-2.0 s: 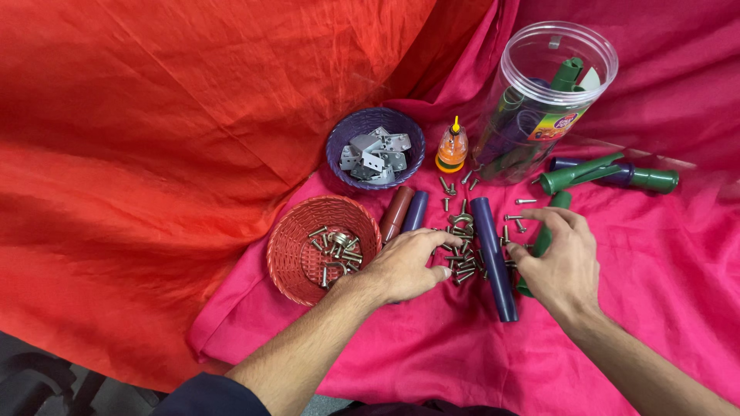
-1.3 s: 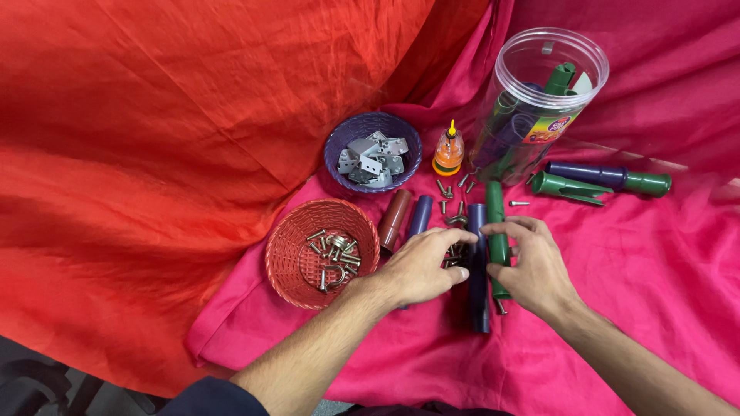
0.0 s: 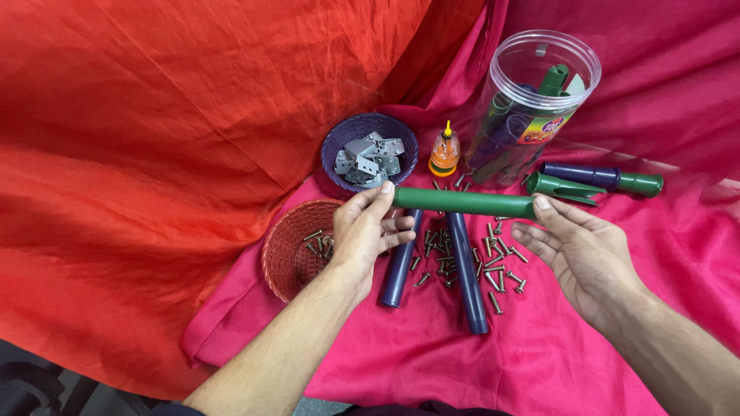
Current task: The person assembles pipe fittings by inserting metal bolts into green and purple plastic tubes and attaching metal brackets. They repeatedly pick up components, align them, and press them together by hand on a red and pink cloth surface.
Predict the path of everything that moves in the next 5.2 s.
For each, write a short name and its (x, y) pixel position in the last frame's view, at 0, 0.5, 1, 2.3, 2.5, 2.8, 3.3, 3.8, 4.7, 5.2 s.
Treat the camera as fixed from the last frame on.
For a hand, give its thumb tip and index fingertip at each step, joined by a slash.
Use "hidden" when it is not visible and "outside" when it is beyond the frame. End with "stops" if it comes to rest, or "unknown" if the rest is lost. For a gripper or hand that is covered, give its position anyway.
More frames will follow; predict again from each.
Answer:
long green plastic tube: (465, 202) (465, 204) (448, 204) (468, 206) (467, 199) (466, 198) (465, 199) (457, 206) (453, 201) (472, 210)
left hand: (387, 188)/(397, 194) (387, 190)/(391, 200) (379, 190)/(389, 207) (396, 211)/(394, 213) (392, 202)/(388, 201) (390, 201)/(389, 197) (385, 212)/(383, 212) (376, 216)/(372, 216) (374, 230)/(376, 232) (374, 211)/(377, 232)
right hand: (546, 202)/(531, 202) (544, 199)/(532, 186) (536, 208)/(526, 208) (548, 203)/(540, 207) (550, 199)/(543, 200) (549, 198)/(542, 199) (548, 194)/(538, 197) (534, 193)/(520, 199) (511, 199)/(503, 188) (528, 202)/(525, 202)

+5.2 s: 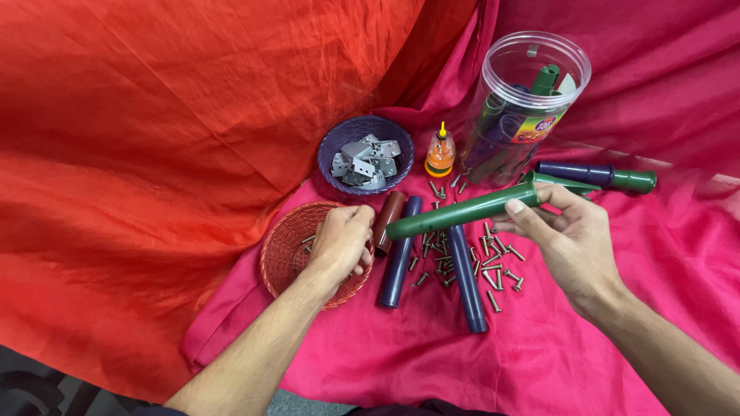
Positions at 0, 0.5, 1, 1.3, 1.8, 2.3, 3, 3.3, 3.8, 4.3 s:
long green plastic tube: (462, 211) (460, 209) (465, 200) (474, 199) (479, 201) (484, 204) (529, 170) (544, 207) (564, 204) (610, 154)
clear plastic jar of tubes: (520, 113) (520, 113) (520, 113) (520, 113) (520, 113) (520, 113) (520, 113) (520, 113) (530, 115) (510, 148)
left hand: (367, 214)/(371, 235) (385, 210)/(390, 208) (384, 208)/(369, 200) (387, 210)/(381, 201) (390, 215)/(363, 194) (390, 206)/(375, 191) (388, 194)/(384, 179) (447, 148)/(437, 140) (510, 147)/(521, 100) (471, 196)/(474, 179)
right hand: (517, 203)/(515, 203) (514, 206)/(506, 203) (526, 201)/(534, 186) (543, 196)/(557, 174) (551, 193)/(549, 177) (554, 194)/(545, 184) (581, 162)/(584, 149) (592, 150)/(579, 154) (612, 146)/(609, 143) (731, 148)/(704, 152)

